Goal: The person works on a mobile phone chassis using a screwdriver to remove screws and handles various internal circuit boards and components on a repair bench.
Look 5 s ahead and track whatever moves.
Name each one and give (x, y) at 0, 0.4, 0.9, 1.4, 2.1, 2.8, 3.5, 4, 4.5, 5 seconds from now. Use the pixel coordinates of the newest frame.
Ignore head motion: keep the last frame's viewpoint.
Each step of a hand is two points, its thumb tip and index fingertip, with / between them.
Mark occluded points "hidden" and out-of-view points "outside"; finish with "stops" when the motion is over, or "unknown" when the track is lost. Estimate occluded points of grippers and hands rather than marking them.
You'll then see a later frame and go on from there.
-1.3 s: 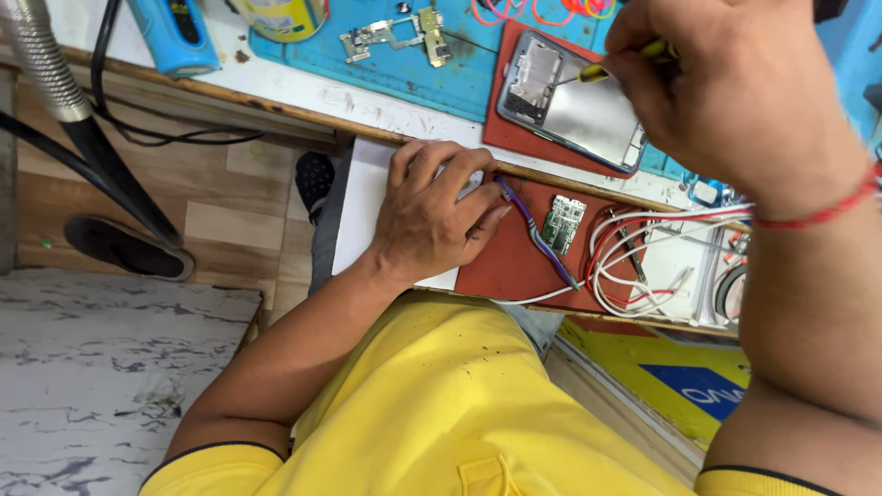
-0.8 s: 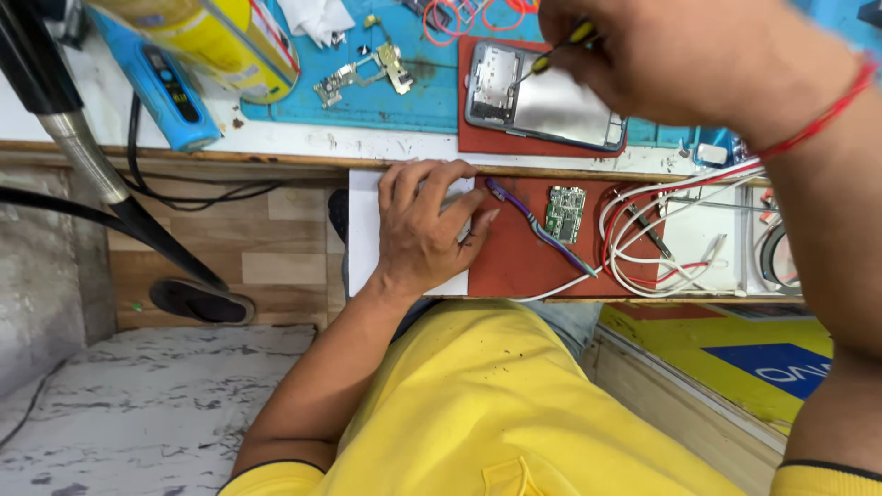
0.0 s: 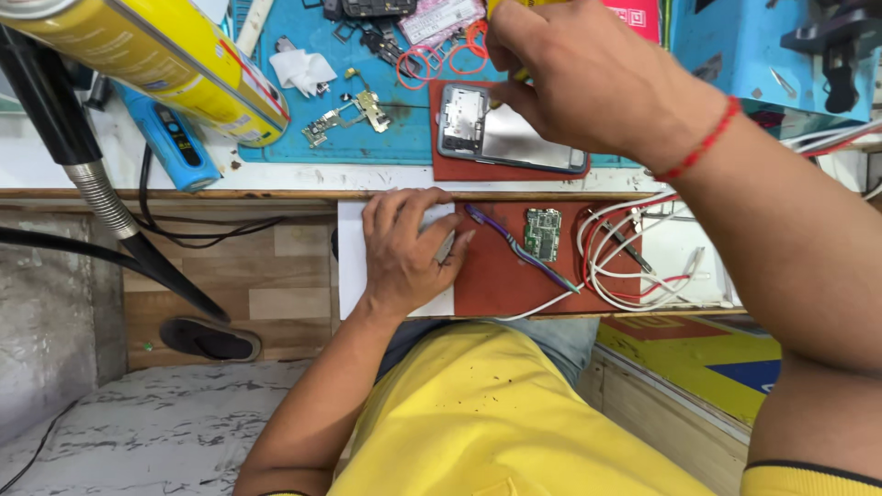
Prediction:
yellow and black screwdriver: (524, 74) (642, 149) hidden hidden hidden hidden hidden hidden (538, 168) (514, 161)
right hand: (497, 96)/(507, 60) (621, 152)/(659, 132) (574, 153)/(590, 111) (701, 164)/(698, 159) (631, 128)/(636, 127) (466, 125)/(467, 121) (468, 131)/(453, 130) (475, 131)/(454, 126) (522, 165)/(576, 142) (501, 164)/(553, 146)

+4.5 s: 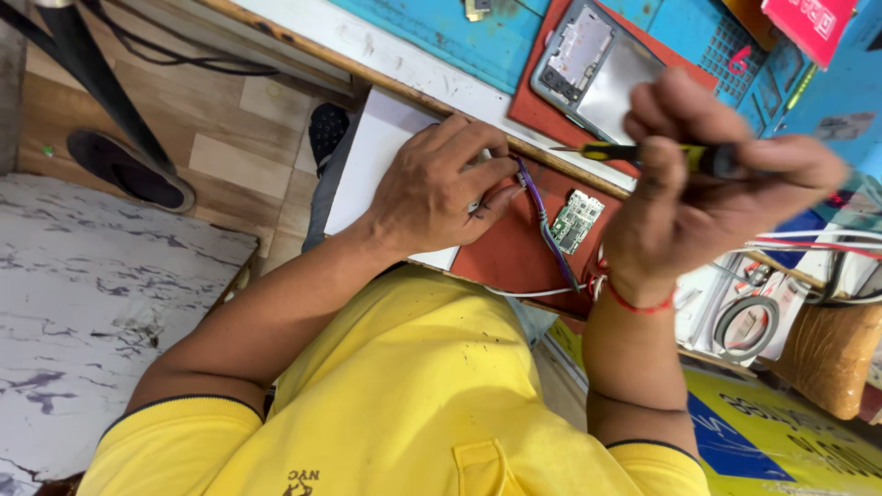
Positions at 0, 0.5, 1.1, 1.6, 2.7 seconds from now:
yellow and black screwdriver: (675, 157) (647, 133) (680, 71) (677, 70) (639, 9)
right hand: (661, 144)/(746, 147) (622, 129)/(718, 139) (639, 51)/(767, 80) (634, 49)/(751, 80) (622, 24)/outside

